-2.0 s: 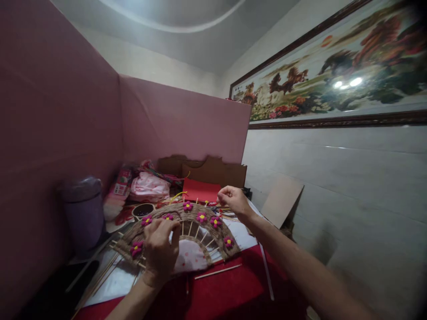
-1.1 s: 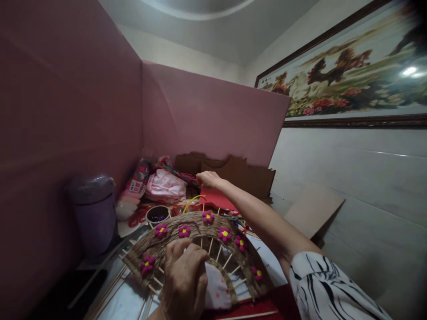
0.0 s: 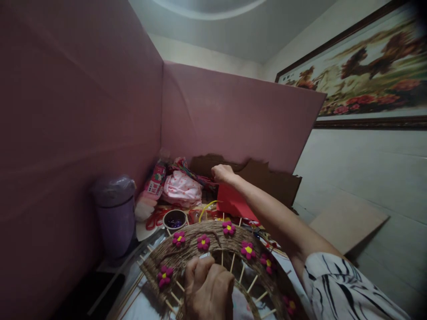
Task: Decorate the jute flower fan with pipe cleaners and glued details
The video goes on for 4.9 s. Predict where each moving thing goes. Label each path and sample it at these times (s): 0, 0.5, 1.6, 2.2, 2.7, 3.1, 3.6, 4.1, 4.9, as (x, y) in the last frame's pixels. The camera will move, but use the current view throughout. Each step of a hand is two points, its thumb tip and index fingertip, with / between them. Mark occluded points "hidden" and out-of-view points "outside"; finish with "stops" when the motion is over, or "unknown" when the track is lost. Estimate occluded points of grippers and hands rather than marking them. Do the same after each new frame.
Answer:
left hand: (222, 278)/(234, 282) (223, 279)/(237, 279) (216, 273)/(231, 273) (217, 273)/(231, 274) (217, 273)/(231, 272) (216, 270)/(229, 265) (213, 269)/(226, 267) (211, 263)/(221, 255) (200, 202)/(197, 199)
right hand: (212, 180)/(212, 178) (228, 178)/(229, 177) (211, 179)/(212, 175) (210, 183)/(211, 179) (216, 184)/(216, 180) (214, 182)/(213, 177) (200, 181)/(202, 178) unknown

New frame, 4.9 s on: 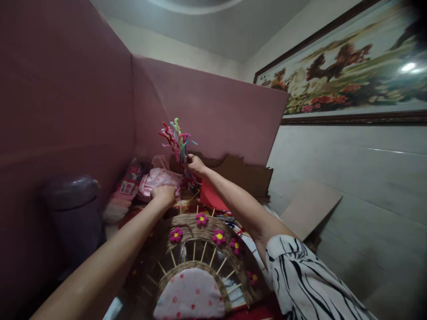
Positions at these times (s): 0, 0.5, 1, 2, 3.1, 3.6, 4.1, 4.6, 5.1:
bundle of colorful pipe cleaners: hidden (193, 151) (176, 179) stops
pink pipe cleaner: hidden hidden (169, 154) (268, 239) (256, 262) (261, 290) (269, 304) (271, 314) (270, 317)
left hand: (176, 199)/(174, 197) (168, 183)/(166, 182) (174, 175)/(174, 177) (224, 274)/(217, 273) (204, 261)/(199, 264) (207, 264)/(199, 263) (206, 263)/(204, 257) (203, 260)/(201, 260) (201, 265)/(197, 260)

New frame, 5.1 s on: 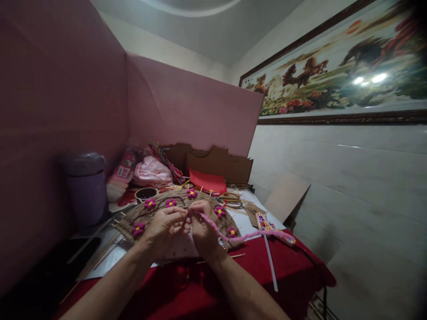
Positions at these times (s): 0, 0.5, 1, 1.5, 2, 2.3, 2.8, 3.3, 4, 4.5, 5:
pink pipe cleaner: (237, 239) (234, 246) (239, 229) (239, 233) (233, 214) (236, 221) (232, 227) (233, 226) (228, 220) (228, 214) (226, 208)
right hand: (192, 211)/(191, 214) (191, 215)/(189, 217) (194, 207)/(195, 209) (192, 210)/(192, 212) (192, 205)/(195, 208) (191, 207)/(193, 209) (191, 211)/(190, 214) (192, 209)/(191, 210) (188, 209)/(188, 208) (189, 207)/(188, 211) (194, 202)/(192, 209)

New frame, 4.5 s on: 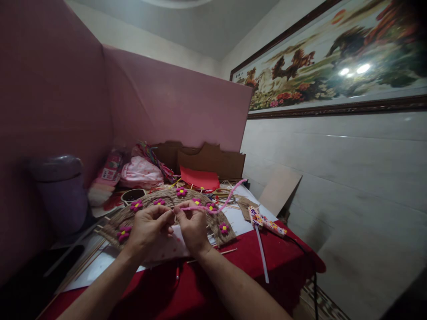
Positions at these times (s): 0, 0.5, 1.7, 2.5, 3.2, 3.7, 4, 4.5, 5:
pink pipe cleaner: (217, 211) (215, 206) (216, 221) (216, 228) (213, 207) (208, 200) stops

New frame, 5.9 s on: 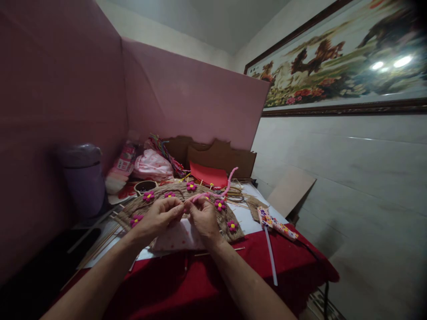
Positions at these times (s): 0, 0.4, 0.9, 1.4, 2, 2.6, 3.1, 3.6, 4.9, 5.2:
pink pipe cleaner: (219, 196) (207, 182) (215, 181) (217, 184) (214, 180) (218, 181) (218, 180) (218, 180) (224, 187) (223, 185)
left hand: (187, 206)/(180, 215) (189, 206)/(188, 203) (187, 205)/(187, 204) (189, 206)/(187, 207) (189, 206)/(185, 208) (190, 207)/(186, 207) (189, 206)/(187, 205) (189, 208)/(187, 208) (188, 204)/(188, 204) (184, 205)/(186, 202)
right hand: (185, 200)/(188, 204) (189, 197)/(189, 205) (193, 193)/(196, 202) (189, 196)/(191, 205) (188, 196)/(189, 207) stops

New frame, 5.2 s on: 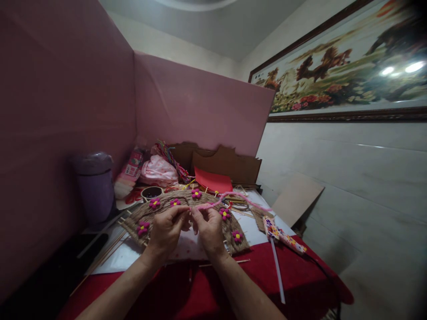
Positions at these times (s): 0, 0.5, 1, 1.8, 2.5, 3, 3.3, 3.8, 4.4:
pink pipe cleaner: (229, 195) (223, 194) (224, 193) (219, 189) (227, 191) (226, 190) (227, 195) (224, 190) (216, 188)
right hand: (193, 207)/(192, 214) (190, 210)/(191, 215) (192, 211)/(193, 215) (194, 206)/(194, 219) (193, 207)/(193, 215) (194, 209)/(195, 218) (192, 213)/(191, 223) (195, 208)/(195, 219) (193, 207)/(191, 216)

